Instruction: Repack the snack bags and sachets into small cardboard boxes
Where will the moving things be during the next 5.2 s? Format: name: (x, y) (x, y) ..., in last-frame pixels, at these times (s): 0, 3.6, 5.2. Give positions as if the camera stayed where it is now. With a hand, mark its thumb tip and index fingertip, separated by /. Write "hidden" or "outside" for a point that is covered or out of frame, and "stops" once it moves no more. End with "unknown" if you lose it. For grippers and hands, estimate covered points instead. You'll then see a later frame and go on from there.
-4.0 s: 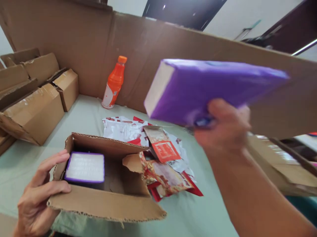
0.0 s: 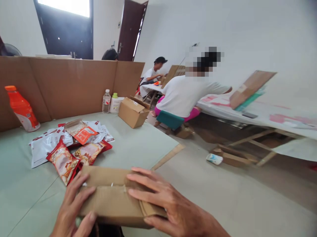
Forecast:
small cardboard box: (116, 196) (151, 141) (151, 141)
Three Squirrels snack bag: (82, 132) (82, 132) (50, 138)
right hand: (144, 218)/(126, 195) (63, 166)/(59, 162) (53, 149)/(59, 138)

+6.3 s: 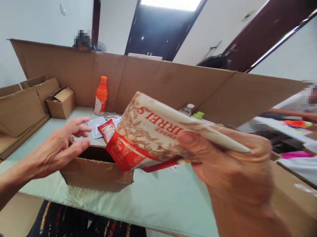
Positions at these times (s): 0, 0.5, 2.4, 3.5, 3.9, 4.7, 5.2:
small cardboard box: (98, 168) (99, 170) (107, 170) (105, 174) (109, 174) (109, 172) (111, 170)
Three Squirrels snack bag: (154, 135) (120, 148) (110, 177) stops
red snack bag: (106, 129) (106, 129) (106, 129) (100, 161) (106, 152) (106, 162) (106, 162)
left hand: (90, 146)/(95, 127) (67, 180)/(64, 198) (80, 177)/(89, 186) (83, 174)/(97, 178) (80, 181)/(91, 181) (76, 186)/(96, 181) (86, 177)/(97, 176)
right hand: (169, 132)/(172, 128) (130, 146)/(128, 145) (127, 137)/(121, 140) (125, 165)/(118, 171) (125, 160)/(121, 163) (131, 125)/(125, 126) (101, 128)/(103, 123)

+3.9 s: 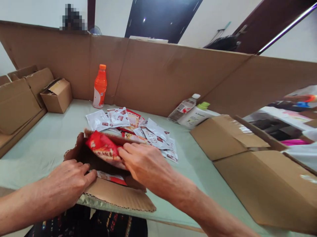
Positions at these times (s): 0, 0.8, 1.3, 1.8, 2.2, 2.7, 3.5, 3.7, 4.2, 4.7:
small cardboard box: (110, 172) (111, 171) (112, 168) (112, 174) (110, 169) (112, 168) (112, 161) (113, 159) (115, 161) (115, 167)
red snack bag: (106, 149) (107, 160) stops
white sachet: (98, 120) (98, 120) (95, 120) (97, 132) (99, 151) (102, 153) hidden hidden hidden hidden
left hand: (80, 181)/(91, 180) (76, 187)/(97, 181) (85, 177)/(97, 174) (77, 185)/(96, 180) (76, 185)/(93, 179) (75, 185)/(94, 179) (79, 156)/(79, 138) (82, 153)/(89, 144) (84, 163)/(90, 154) (81, 168)/(87, 168)
right hand: (127, 157)/(123, 161) (134, 120)/(127, 121) (100, 123)/(102, 116) unknown

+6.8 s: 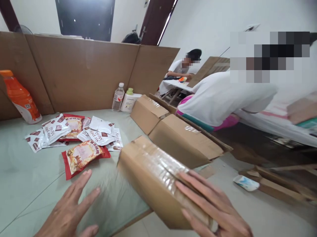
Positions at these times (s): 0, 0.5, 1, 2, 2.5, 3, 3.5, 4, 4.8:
small cardboard box: (161, 183) (133, 121) (132, 119) (129, 122) stops
small cardboard box: outside outside outside outside outside outside (36, 193) (52, 190) (47, 188)
red snack bag: (85, 157) (85, 157) (85, 157) (71, 151) (69, 149) (69, 147) (53, 154) stops
right hand: (183, 205)/(173, 184) (137, 126)/(137, 120) (130, 129)/(132, 122) (83, 157)/(84, 147) (83, 155)/(82, 146) (81, 154)/(82, 145) outside (38, 205)/(49, 205) (43, 211)/(57, 184)

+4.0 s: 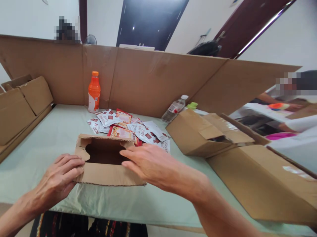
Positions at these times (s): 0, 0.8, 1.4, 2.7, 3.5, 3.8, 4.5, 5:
small cardboard box: (109, 160) (107, 157) (106, 161) (102, 174) (102, 160) (101, 159) (97, 154) (102, 151)
red snack bag: (123, 135) (123, 135) (123, 135) (132, 158) (97, 154) (96, 156) (97, 146) (97, 146)
left hand: (75, 172)/(84, 174) (106, 163)/(89, 165) (82, 158)/(77, 152) (89, 171)/(82, 142) (87, 171)/(83, 146) (88, 173)/(88, 155) (95, 160)/(96, 152) (94, 163)/(98, 150)
right hand: (123, 162)/(125, 166) (121, 168)/(124, 156) (124, 166)/(128, 145) (136, 148)/(133, 155) (111, 147)/(106, 148) (111, 158)/(109, 164) (119, 147)/(113, 141) (149, 136)/(146, 133)

